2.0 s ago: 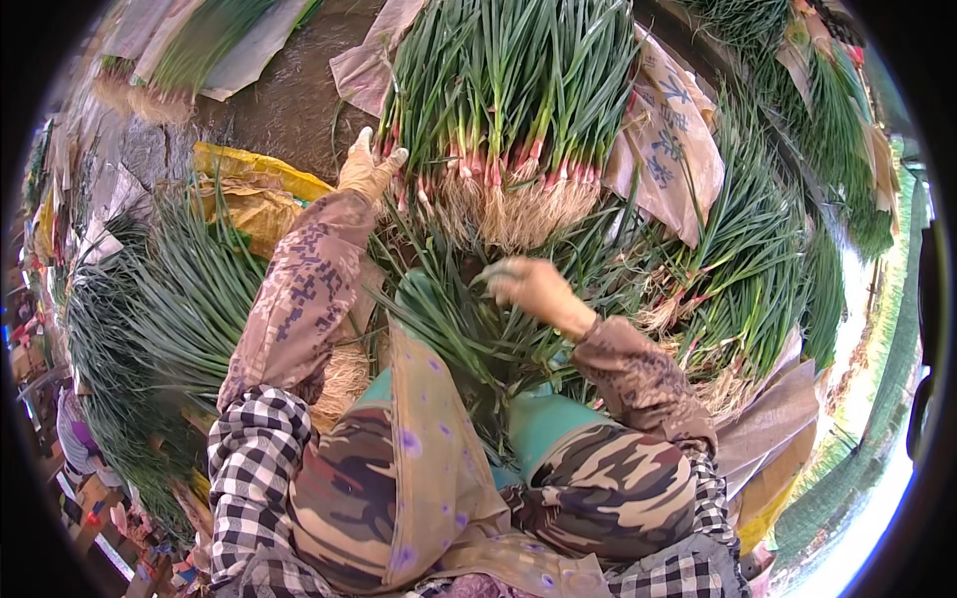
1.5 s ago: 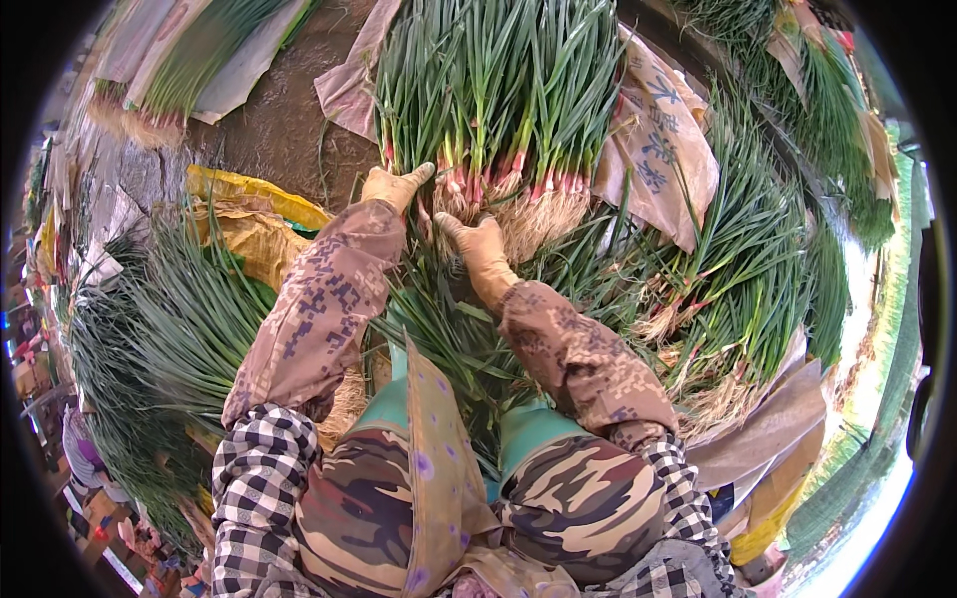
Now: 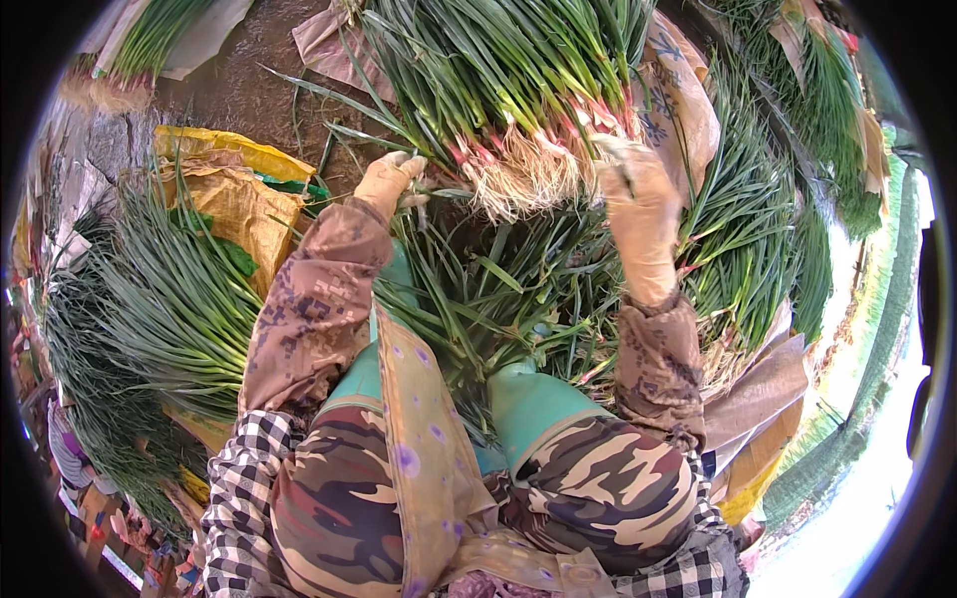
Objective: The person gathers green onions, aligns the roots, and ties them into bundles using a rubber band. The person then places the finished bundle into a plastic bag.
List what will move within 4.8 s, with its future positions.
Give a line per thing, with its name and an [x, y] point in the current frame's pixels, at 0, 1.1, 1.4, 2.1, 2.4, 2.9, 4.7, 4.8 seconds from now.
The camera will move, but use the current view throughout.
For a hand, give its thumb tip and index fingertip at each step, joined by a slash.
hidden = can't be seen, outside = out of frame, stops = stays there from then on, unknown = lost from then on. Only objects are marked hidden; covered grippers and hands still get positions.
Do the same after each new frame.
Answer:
bunch of green onions: hidden [455, 159] [392, 115] [422, 144] [440, 154] [324, 108] [468, 132] [473, 134]
left hand: [420, 157]/[418, 156] [457, 216]/[479, 237] [406, 163]/[428, 163] [469, 177]/[475, 182] [464, 194]/[472, 215] [352, 119]/[379, 118] [488, 177]/[504, 190] [489, 188]/[501, 208]
right hand: [601, 165]/[605, 133] [460, 190]/[457, 199] [462, 274]/[478, 270] [461, 235]/[462, 220] [478, 167]/[470, 172] [461, 283]/[471, 266] [519, 198]/[512, 192] [526, 157]/[514, 159]

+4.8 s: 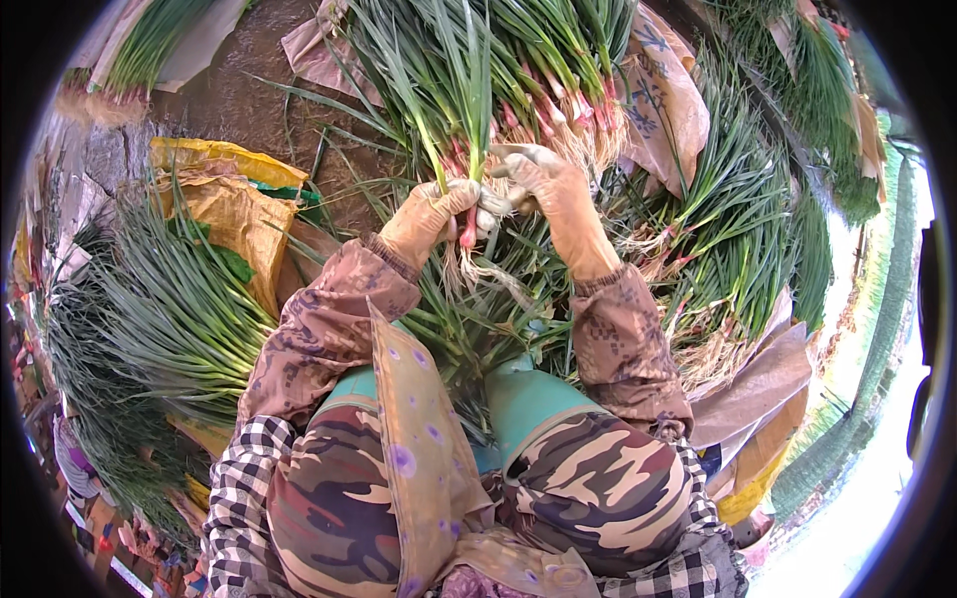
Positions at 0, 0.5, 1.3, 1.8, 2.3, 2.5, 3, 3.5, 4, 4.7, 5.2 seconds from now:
bunch of green onions: [458, 135] [437, 143] [435, 119] [448, 136] [431, 145] [405, 120] [406, 129] [415, 141] [400, 152] [422, 156] [347, 130]
left hand: [476, 188]/[489, 207] [459, 198]/[469, 213] [458, 148]/[480, 159] [478, 186]/[481, 198] [458, 206]/[461, 212] [436, 169]/[447, 175] [443, 152]/[466, 153] [454, 185]/[458, 187] [431, 188]/[450, 188] [447, 200]/[456, 213] [380, 151]/[396, 128]
right hand: [512, 155]/[500, 158] [475, 199]/[485, 202] [489, 197]/[493, 201] [479, 153]/[479, 149] [466, 175]/[477, 172] [482, 253]/[496, 247] [528, 133]/[542, 132] [496, 175]/[500, 177] [505, 164]/[509, 136] [473, 187]/[463, 184] [508, 293]/[498, 278]

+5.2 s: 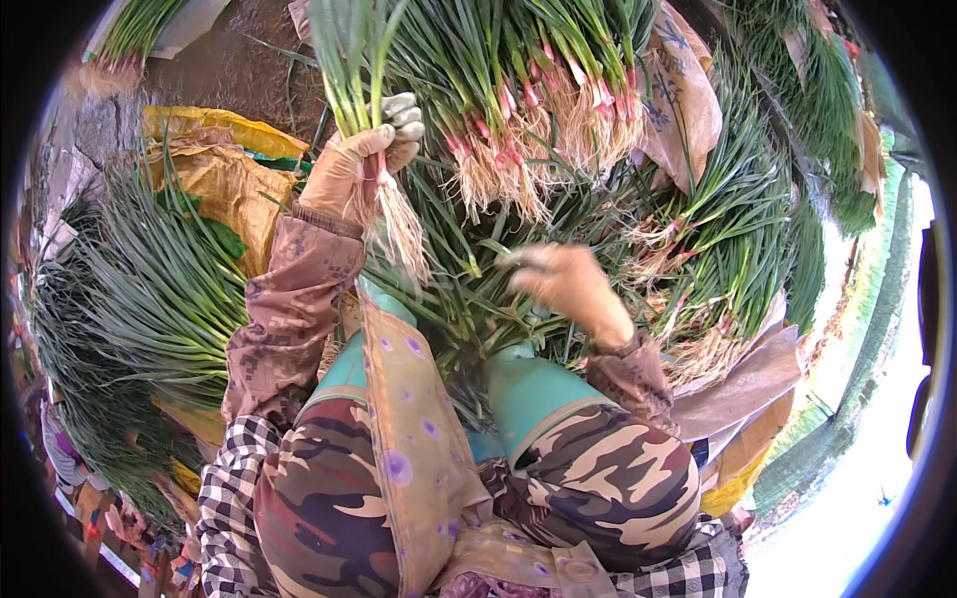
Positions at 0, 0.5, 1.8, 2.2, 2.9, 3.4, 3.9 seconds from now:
bunch of green onions: [357, 97] [412, 123] [417, 153] [387, 121] [410, 131] [397, 143] [418, 158]
left hand: [393, 121]/[409, 99] [456, 160]/[461, 165] [450, 209]/[450, 211] [425, 144]/[447, 143] [437, 169]/[440, 182] [427, 181]/[443, 182] [455, 195]/[463, 198]
right hand: [517, 278]/[507, 262] [482, 193]/[490, 188] [446, 192]/[459, 189] [496, 177]/[509, 168] [449, 193]/[450, 168] [452, 190]/[450, 178] [458, 160]/[460, 170]

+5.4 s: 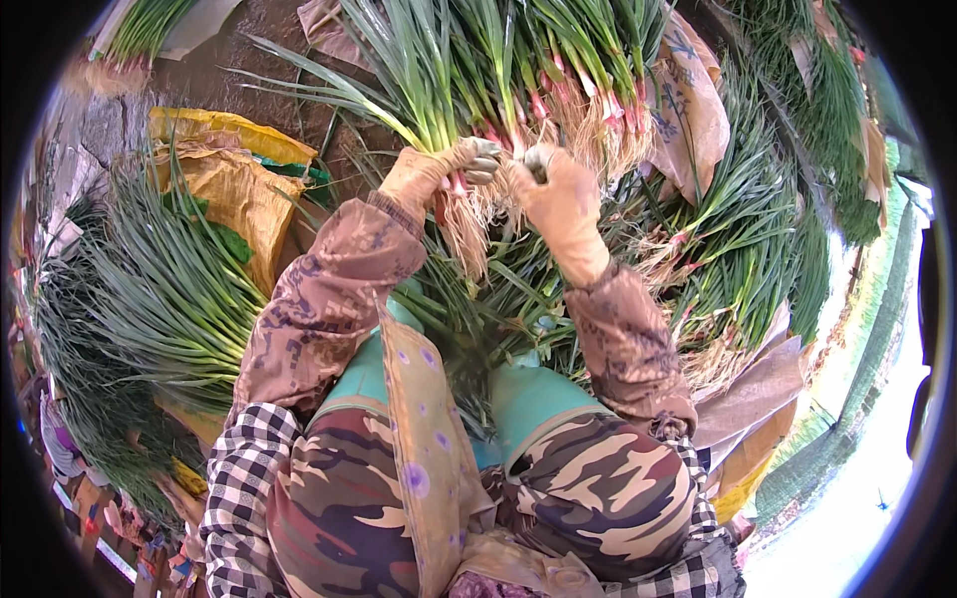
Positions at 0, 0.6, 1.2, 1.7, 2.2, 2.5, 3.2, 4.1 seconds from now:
bunch of green onions: [431, 112] [434, 140] [456, 161] [393, 108] [438, 110] [458, 124] [460, 128] [443, 134]
left hand: [474, 144]/[484, 148] [460, 181]/[474, 189] [494, 226]/[489, 234] [429, 144]/[444, 148] [487, 142]/[496, 138] [496, 162]/[499, 167] [492, 177]/[508, 158] [482, 178]/[494, 170]
right hand: [514, 168]/[524, 164] [467, 178]/[463, 171] [479, 163]/[480, 165] [485, 257]/[486, 244] [548, 156]/[554, 153] [525, 171]/[531, 163] [504, 218]/[499, 185] [669, 208]/[657, 201]

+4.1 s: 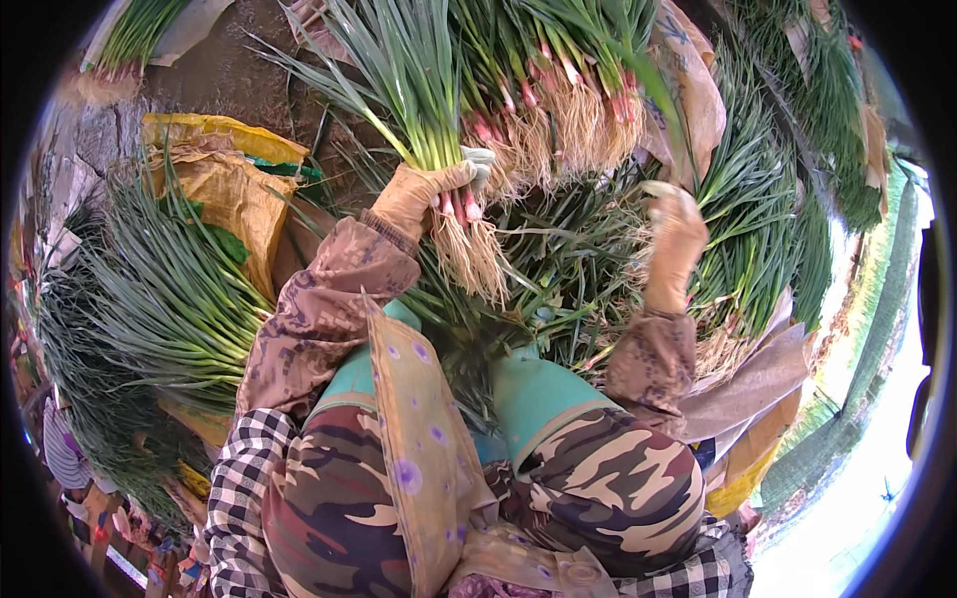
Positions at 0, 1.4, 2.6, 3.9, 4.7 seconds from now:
bunch of green onions: [429, 127] [413, 122] [459, 128] [437, 149] [423, 104]
left hand: [470, 169]/[482, 161] [453, 157]/[468, 154] [495, 174]/[494, 186] [467, 196]/[470, 205] [466, 121]/[490, 115]
right hand: [663, 193]/[651, 186] [476, 247]/[469, 246] [501, 181]/[508, 173] [490, 188]/[486, 188] [564, 110]/[567, 110]

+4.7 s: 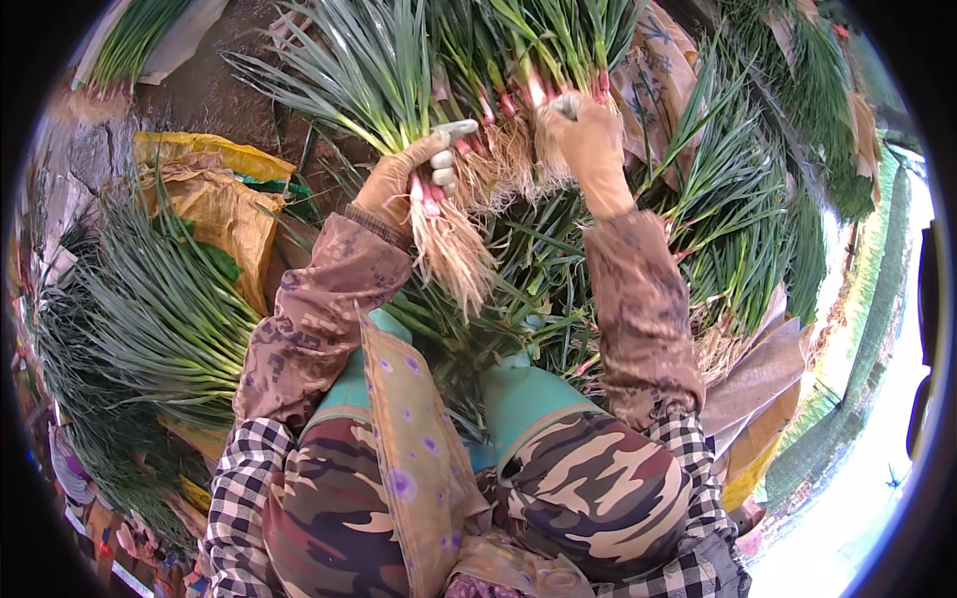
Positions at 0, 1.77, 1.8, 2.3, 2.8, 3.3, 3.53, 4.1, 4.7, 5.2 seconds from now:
bunch of green onions: [398, 120] [414, 162] [410, 161] [392, 166] [406, 171] [326, 102] [394, 116] [417, 154] [348, 102] [421, 117]
left hand: [440, 134]/[466, 125] [445, 209]/[454, 205] [444, 204]/[452, 199] [412, 211]/[444, 211] [443, 222]/[442, 225] [358, 98]/[391, 95] [437, 134]/[455, 129] [454, 194]/[456, 211] [396, 106]/[418, 88] [458, 145]/[464, 156]
right hand: [541, 115]/[545, 115] [475, 188]/[475, 191] [480, 192]/[482, 197] [447, 181]/[436, 175] [449, 200]/[460, 199] [531, 154]/[546, 140] [548, 132]/[559, 130] [459, 163]/[458, 168] [540, 174]/[555, 160] [488, 194]/[490, 185]

